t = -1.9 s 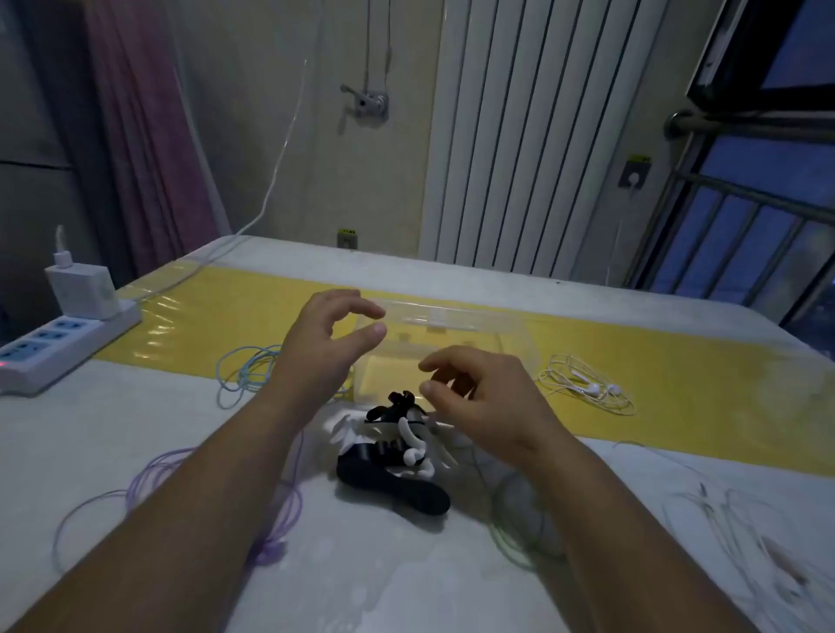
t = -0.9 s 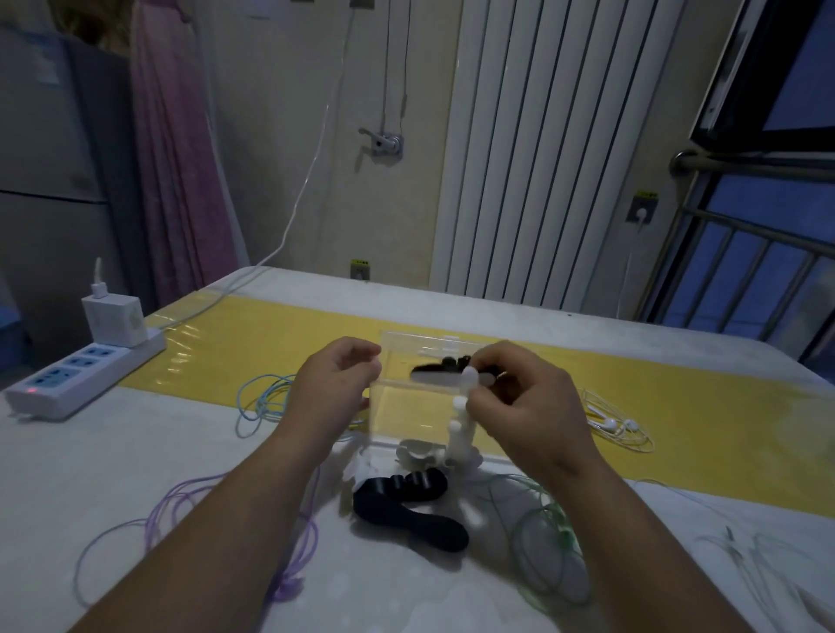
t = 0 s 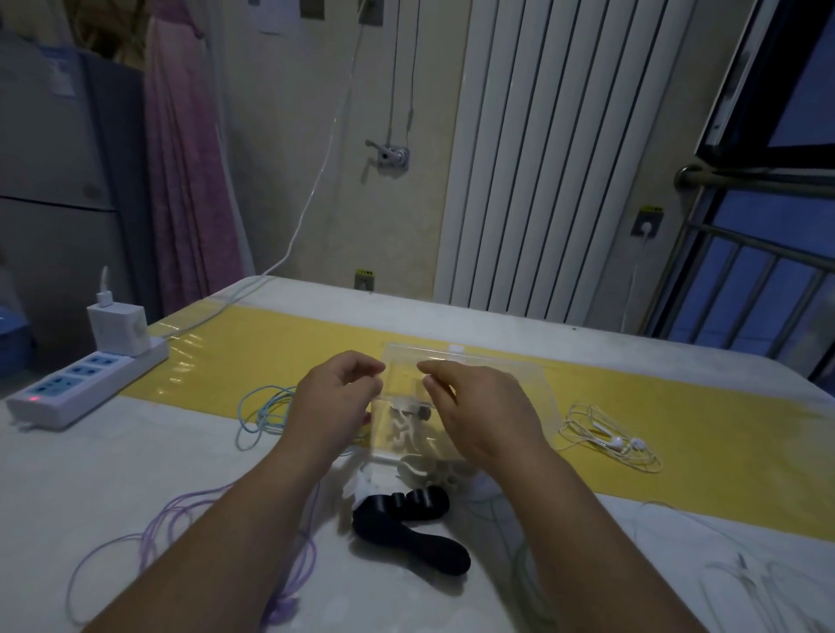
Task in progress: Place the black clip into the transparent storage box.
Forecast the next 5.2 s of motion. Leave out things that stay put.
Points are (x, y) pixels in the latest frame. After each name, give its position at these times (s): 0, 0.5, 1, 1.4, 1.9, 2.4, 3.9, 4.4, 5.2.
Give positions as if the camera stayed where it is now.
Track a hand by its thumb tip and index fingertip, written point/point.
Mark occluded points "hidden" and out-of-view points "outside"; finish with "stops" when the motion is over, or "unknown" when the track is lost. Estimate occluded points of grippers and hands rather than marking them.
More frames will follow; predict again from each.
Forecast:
black clip: (406, 504) (406, 504) (402, 507) (398, 506) (400, 503) (410, 469) (403, 397) stops
bunch of white clips: (395, 475) (395, 475) (377, 486) (375, 482) (377, 479) hidden (412, 454) (396, 463) (401, 474)
right hand: (427, 370)/(416, 355) (418, 479)/(407, 445) (424, 508)/(392, 468) (424, 493)/(407, 476) (427, 502)/(415, 488) (436, 479)/(420, 462) (460, 357)/(448, 339) (424, 399)/(397, 384) (381, 499)/(376, 432)

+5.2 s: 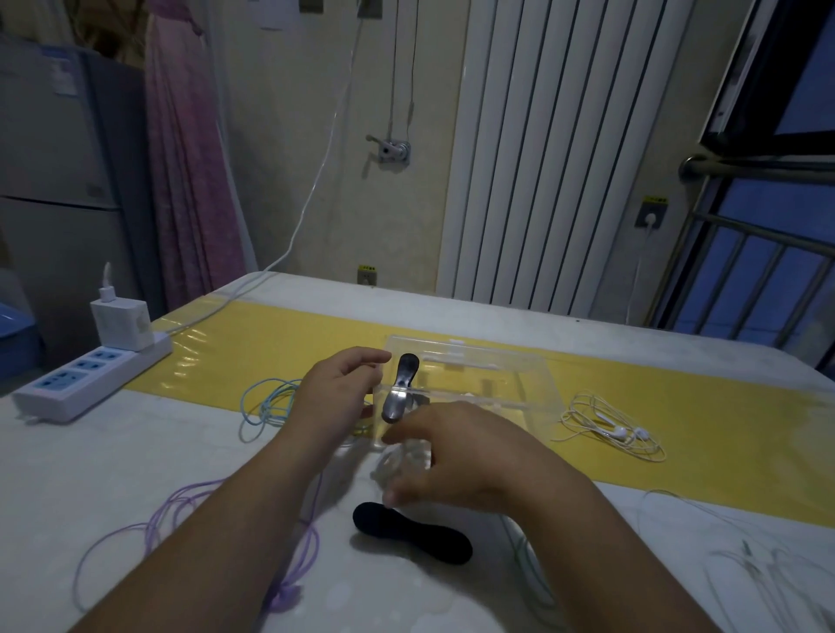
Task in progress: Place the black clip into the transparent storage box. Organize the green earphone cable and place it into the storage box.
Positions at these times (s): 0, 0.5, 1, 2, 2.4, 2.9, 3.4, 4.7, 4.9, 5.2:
bunch of white clips: (402, 463) (479, 412) stops
stacked black clips: (414, 532) (409, 500) (416, 439) (448, 385) (484, 380) stops
green earphone cable: (528, 568) (528, 568) (528, 568) (528, 568) (528, 568) (575, 566) (576, 560) (572, 554) (568, 550) (565, 549)
transparent storage box: (467, 394) (467, 394) (467, 394) (455, 402) (464, 408) (488, 406) (482, 399) stops
left hand: (376, 367)/(397, 357) (375, 368)/(397, 356) (374, 368)/(394, 356) (376, 367)/(395, 365) (378, 356)/(391, 356) (465, 406)/(467, 401) (435, 411)/(412, 394) (448, 397)/(442, 397) (443, 381)/(433, 394) (437, 371)/(426, 389)
right hand: (382, 487)/(377, 422) (403, 514)/(403, 450) (405, 450)/(433, 436) (471, 354)/(463, 338) (456, 382)/(451, 388) (507, 495)/(488, 460) (515, 502)/(501, 443) (514, 403)/(514, 408) (524, 403)/(517, 407) (521, 416)/(516, 416)

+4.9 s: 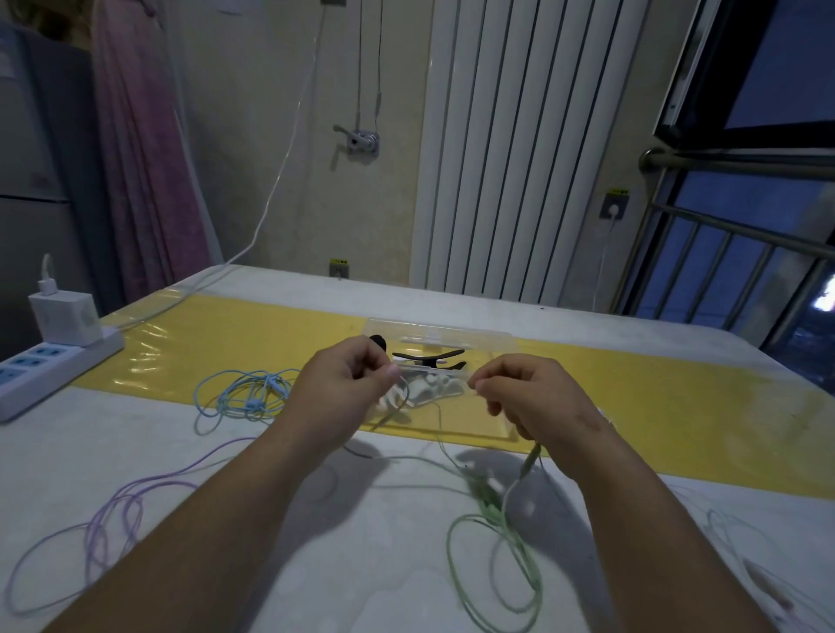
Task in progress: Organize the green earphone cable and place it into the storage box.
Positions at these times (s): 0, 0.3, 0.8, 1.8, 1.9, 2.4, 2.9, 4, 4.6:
green earphone cable: (487, 509) (485, 508) (482, 511) (449, 475) (444, 474) (448, 469) (460, 437) (463, 430) (452, 424)
left hand: (399, 365)/(389, 379) (393, 356)/(382, 374) (388, 437)/(411, 430) (403, 357)/(409, 377) (403, 353)/(408, 376) (388, 358)/(382, 382) (380, 465)/(358, 463) (400, 450)/(460, 445) (411, 379)/(426, 375)
right hand: (479, 384)/(472, 388) (476, 397)/(471, 398) (477, 389)/(471, 393) (466, 420)/(444, 406) (474, 403)/(442, 383) (452, 445)/(451, 443) (516, 331)/(509, 343) (502, 321)/(509, 366) (488, 338)/(472, 366)

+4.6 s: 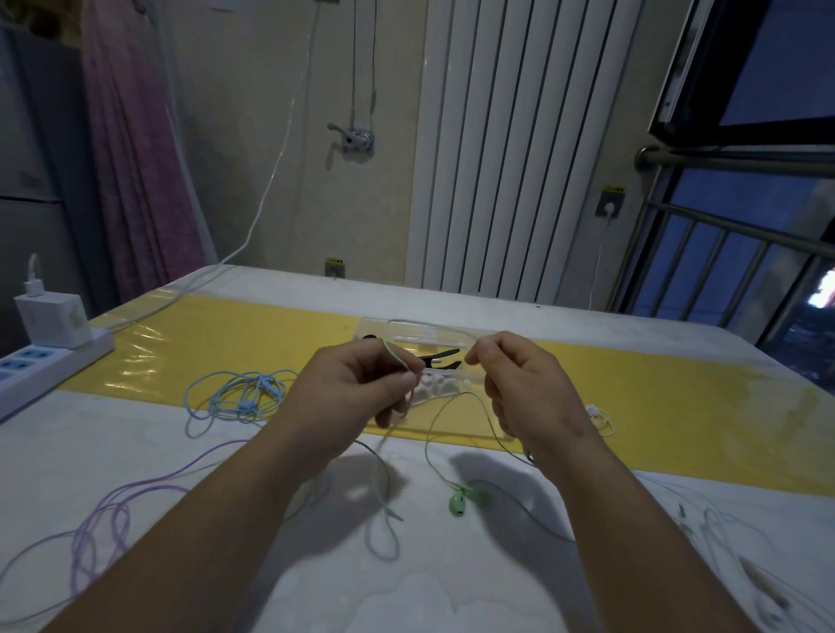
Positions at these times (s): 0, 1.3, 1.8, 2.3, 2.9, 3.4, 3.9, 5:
green earphone cable: (444, 424) (427, 404) (420, 407) (452, 437) (449, 426) (447, 433) (457, 412) (441, 331)
left hand: (405, 379)/(419, 374) (318, 315)/(335, 329) (241, 318)/(261, 320) (280, 311)/(250, 292) (388, 342)/(387, 354) (424, 390)/(430, 334) (391, 340)/(395, 369) (384, 348)/(409, 360)
right hand: (482, 336)/(466, 365) (437, 386)/(462, 413) (479, 362)/(478, 381) (488, 351)/(485, 375) (469, 358)/(453, 372) (465, 372)/(451, 383) (468, 372)/(461, 362) (510, 343)/(500, 367)

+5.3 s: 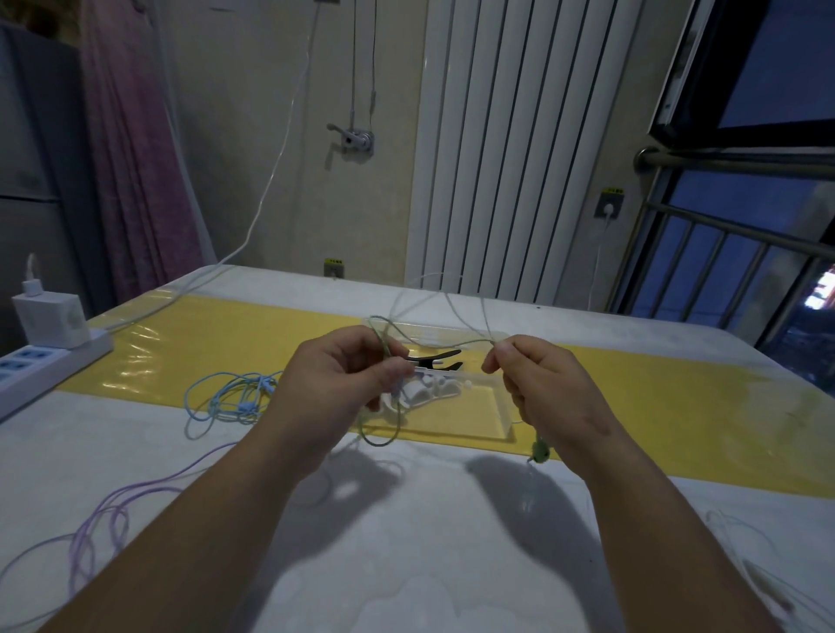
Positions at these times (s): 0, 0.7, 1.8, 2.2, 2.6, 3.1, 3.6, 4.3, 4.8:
green earphone cable: (440, 342) (421, 380) (413, 382) (408, 384) (398, 365) (390, 348) (381, 367) (374, 385) (387, 399)
left hand: (404, 365)/(407, 360) (412, 366)/(405, 359) (321, 313)/(327, 330) (337, 314)/(328, 350) (295, 306)/(302, 340) (269, 281)/(320, 275) (263, 286)/(311, 288) (257, 310)/(291, 323) (279, 317)/(286, 338)
right hand: (498, 341)/(486, 375) (417, 426)/(403, 370) (450, 401)/(454, 423) (461, 392)/(459, 404) (473, 369)/(471, 390) (457, 370)/(462, 403) (443, 410)/(440, 431) (434, 407)/(454, 450) (440, 390)/(442, 440)

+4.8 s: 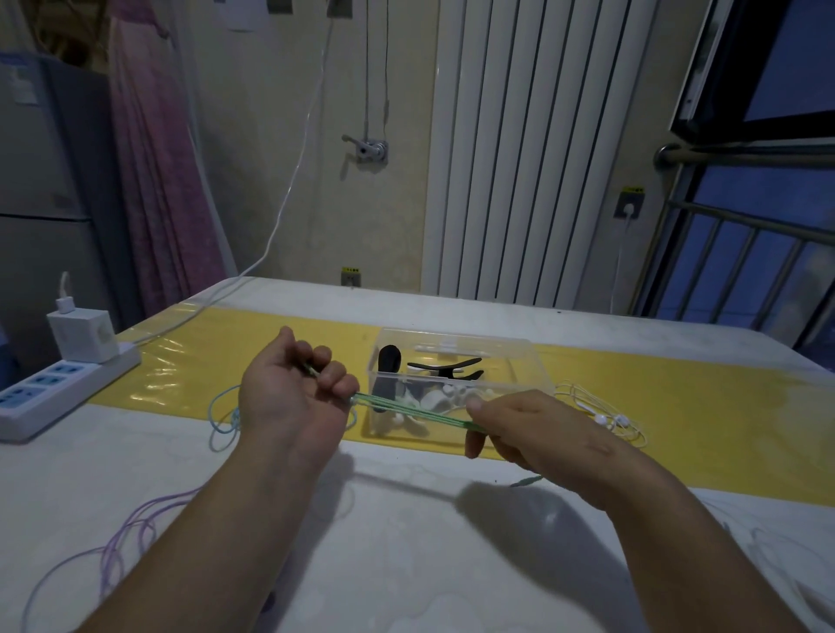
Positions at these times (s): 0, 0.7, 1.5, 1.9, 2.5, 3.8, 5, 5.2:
green earphone cable: (408, 410) (444, 446) (443, 453) (457, 398) (447, 394) (434, 392) (410, 410) (423, 426)
left hand: (299, 329)/(307, 350) (419, 345)/(414, 398) (443, 396)/(411, 443) (448, 419)/(457, 384) (409, 364)/(427, 356) (392, 349)/(397, 348) (386, 334)/(397, 345) (401, 338)/(408, 354)
right hand: (463, 401)/(466, 452) (462, 385)/(456, 362) (454, 395)/(441, 393) (484, 368)/(483, 375) (498, 338)/(505, 388) (459, 370)/(480, 414) (416, 416)/(411, 448) (416, 442)/(422, 488)

